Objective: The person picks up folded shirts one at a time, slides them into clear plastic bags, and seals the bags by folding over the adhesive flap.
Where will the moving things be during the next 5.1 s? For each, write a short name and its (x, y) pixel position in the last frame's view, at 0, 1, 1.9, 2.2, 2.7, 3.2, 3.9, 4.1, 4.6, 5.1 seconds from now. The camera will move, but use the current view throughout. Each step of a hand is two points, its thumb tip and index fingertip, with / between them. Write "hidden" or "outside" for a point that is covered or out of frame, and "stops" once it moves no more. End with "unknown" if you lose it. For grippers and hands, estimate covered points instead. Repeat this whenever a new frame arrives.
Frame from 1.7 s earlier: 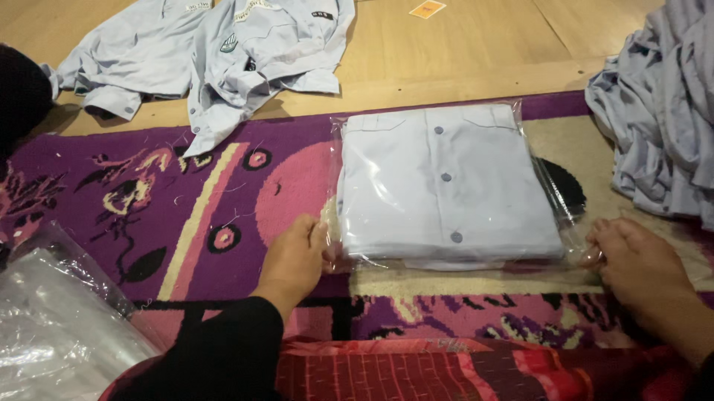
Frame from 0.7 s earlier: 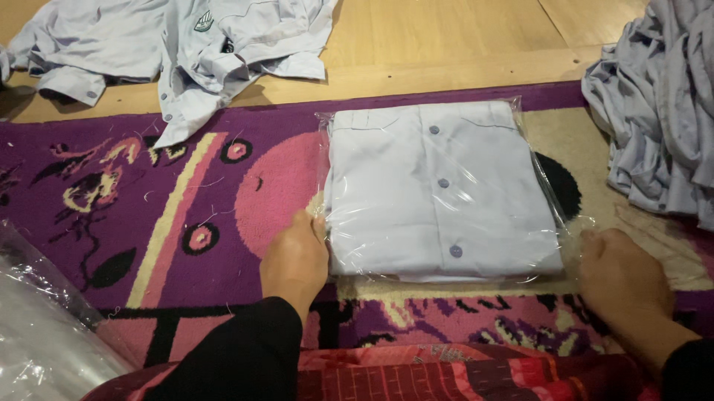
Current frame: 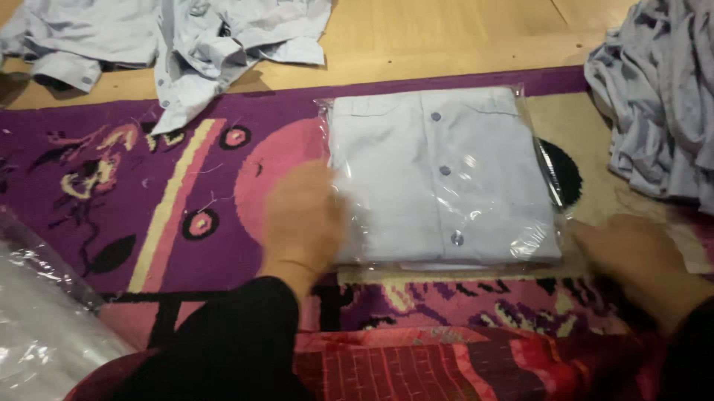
folded light blue YOGA shirt in clear bag: (442, 178) (427, 176) (302, 191) (305, 191) (333, 168) (347, 183) (347, 185) (349, 187) (348, 185) (341, 183)
left hand: (333, 194)/(333, 181) (474, 243)/(480, 179) (253, 235)/(273, 234) (281, 237)/(282, 260) (314, 218)/(324, 204) (217, 234)/(215, 229) (262, 210)/(256, 234) (259, 218)/(264, 241) (264, 214)/(266, 235) (259, 217)/(256, 219)
right hand: (580, 258)/(565, 226) (536, 189)/(497, 195) (436, 225)/(446, 202) (436, 204)/(443, 199) (464, 187)/(468, 168) (464, 201)/(467, 208) (438, 211)/(450, 203) (444, 208)/(453, 195) (448, 210)/(458, 189) (446, 205)/(446, 182)

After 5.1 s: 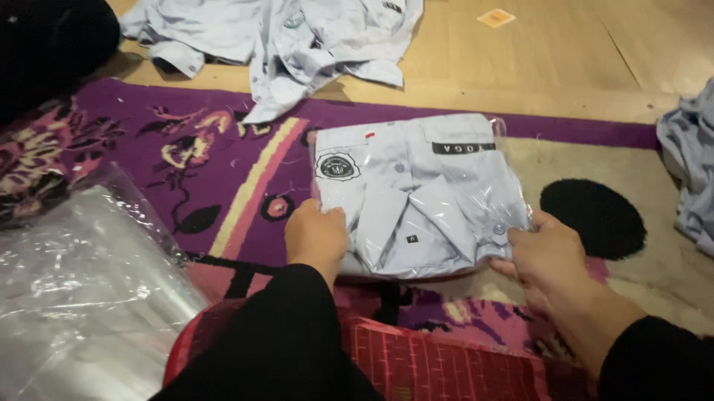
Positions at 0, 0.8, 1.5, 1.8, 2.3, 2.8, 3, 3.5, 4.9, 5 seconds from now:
folded light blue YOGA shirt in clear bag: (416, 195) outside outside outside outside outside outside hidden hidden hidden
clear plastic bag: hidden hidden hidden hidden outside outside (128, 259) (475, 226) (529, 262) (535, 264)
left hand: (331, 213)/(323, 215) outside outside outside/(114, 366) outside/(26, 393) (168, 348)/(40, 334) (215, 337)/(127, 281) (428, 277)/(435, 212) (414, 190)/(415, 245) (464, 220)/(451, 258)
right hand: (508, 233)/(508, 213) (151, 276)/(123, 251) (175, 399)/(177, 382) (189, 388)/(182, 352) (77, 393)/(81, 373) (112, 276)/(97, 291) (222, 117)/(211, 123) (645, 207)/(618, 194) (555, 242)/(532, 222) (544, 260)/(531, 245)

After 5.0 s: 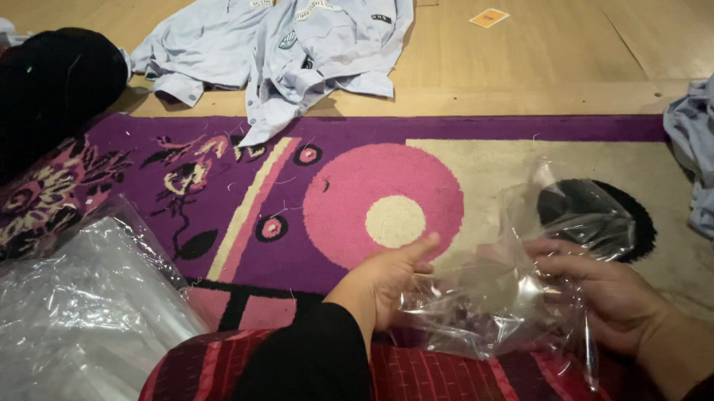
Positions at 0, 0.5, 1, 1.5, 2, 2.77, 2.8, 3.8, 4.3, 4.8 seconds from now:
clear plastic bag: (524, 273) (528, 260) (501, 224) (497, 245) (495, 243) (496, 219) (496, 219) (497, 216) (496, 216) (492, 210)
left hand: (441, 233)/(438, 270) (479, 274)/(456, 266) (430, 234)/(374, 184) (438, 234)/(413, 209) (427, 272)/(398, 235) (445, 277)/(426, 228) (447, 278)/(430, 229) (463, 321)/(437, 278) (415, 280)/(424, 262) (450, 263)/(418, 279)
right hand: (538, 267)/(525, 251) (537, 279)/(496, 236) (539, 261)/(529, 250) (558, 253)/(542, 262) (563, 244)/(559, 256) (516, 284)/(538, 237) (517, 285)/(538, 237) (510, 296)/(502, 281) (523, 283)/(516, 273) (529, 271)/(528, 287)

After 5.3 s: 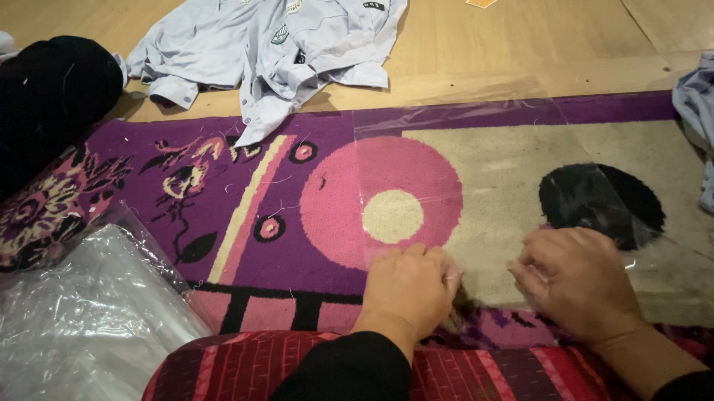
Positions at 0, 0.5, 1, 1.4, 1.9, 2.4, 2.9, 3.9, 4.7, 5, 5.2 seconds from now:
clear plastic bag: (491, 200) (493, 202) (492, 201) (490, 201) (493, 204) (499, 200) (493, 202) (491, 203) (557, 157) stops
left hand: (456, 270)/(437, 269) (450, 263)/(436, 269) (401, 272)/(403, 263) (405, 277)/(409, 266) (402, 271)/(408, 261) (416, 272)/(414, 238) (405, 258)/(408, 249) (369, 250)/(372, 252) (539, 227)/(514, 213) outside outside
right hand: (513, 267)/(533, 273) (525, 268)/(535, 269) (539, 258)/(542, 255) (541, 269)/(540, 260) (548, 277)/(547, 239) (538, 264)/(556, 225) (554, 259)/(550, 237) (588, 257)/(581, 250) (650, 229)/(669, 211) outside outside

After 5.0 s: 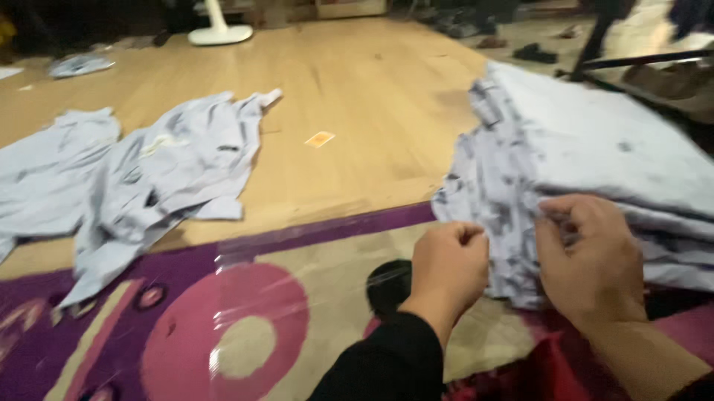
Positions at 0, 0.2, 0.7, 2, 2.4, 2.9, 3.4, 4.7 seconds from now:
clear plastic bag: (335, 312) (335, 312) (335, 312) (335, 312) (335, 312) (335, 312) (335, 312) (270, 299)
folded light blue shirt: (597, 139) (597, 139) (597, 139) (569, 195) (562, 215) (524, 224) (412, 246) (419, 308)
left hand: (477, 242)/(480, 263) (533, 175)/(530, 178) (535, 183)/(529, 188) (485, 164)/(490, 182) (471, 196)/(471, 181) (435, 200)/(427, 161) (430, 230)/(434, 235) (291, 334)/(288, 339)
right hand: (546, 221)/(547, 209) (588, 169)/(588, 159) (533, 152)/(545, 158) (649, 236)/outside (633, 191)/(684, 189) (588, 210)/(627, 192) (430, 316)/(414, 244) (425, 294)/(415, 277)

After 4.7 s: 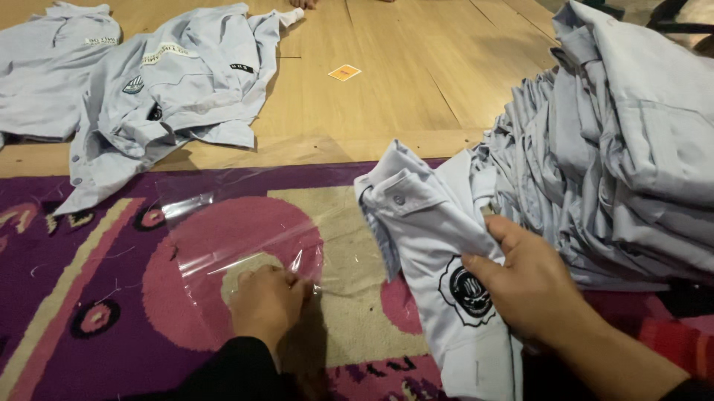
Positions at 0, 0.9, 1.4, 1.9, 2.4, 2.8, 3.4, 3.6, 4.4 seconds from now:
clear plastic bag: (284, 239) (282, 244) (261, 234) (259, 232) (259, 237) (264, 232) (268, 224) (257, 227) (302, 199)
folded light blue shirt: (452, 273) (460, 293) (381, 289) (415, 271) (443, 262) (436, 243) (418, 290) (411, 290) (429, 269)
left hand: (304, 279)/(299, 284) (308, 310)/(299, 298) (265, 282)/(266, 284) (289, 268)/(278, 265) (318, 264)/(295, 258) (294, 273)/(297, 262) (322, 230)/(322, 213) (315, 246)/(303, 235) (363, 247)/(365, 253)
right hand: (466, 259)/(456, 239) (483, 270)/(446, 260) (435, 273)/(425, 264) (434, 261)/(426, 251) (482, 256)/(480, 248) (481, 244)/(461, 223) (423, 267)/(403, 256) (412, 277)/(386, 264) (442, 242)/(423, 226)

